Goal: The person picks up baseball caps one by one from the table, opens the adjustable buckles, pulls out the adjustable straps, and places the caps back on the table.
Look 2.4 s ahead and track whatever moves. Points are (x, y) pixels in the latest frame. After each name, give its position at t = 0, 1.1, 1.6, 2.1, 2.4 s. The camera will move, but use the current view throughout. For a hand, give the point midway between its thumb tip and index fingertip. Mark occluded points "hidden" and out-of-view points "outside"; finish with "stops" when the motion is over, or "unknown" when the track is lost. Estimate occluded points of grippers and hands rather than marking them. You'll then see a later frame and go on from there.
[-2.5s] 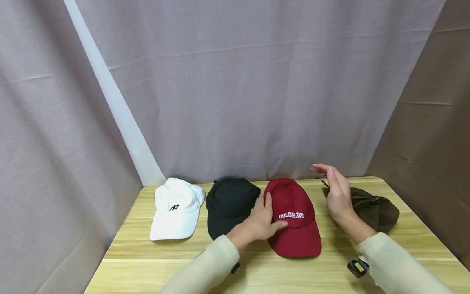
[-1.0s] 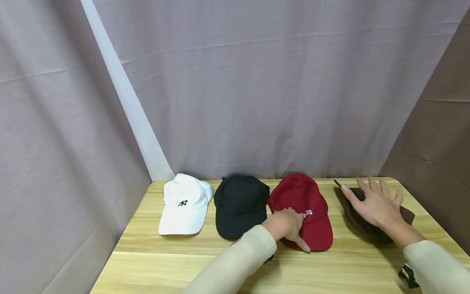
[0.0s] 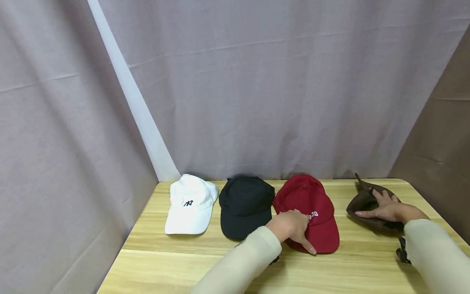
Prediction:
brown baseball cap: (376, 209) (376, 209) (377, 210) (368, 205) (363, 202)
left hand: (318, 236) (313, 227) (286, 223) (266, 219) (262, 217)

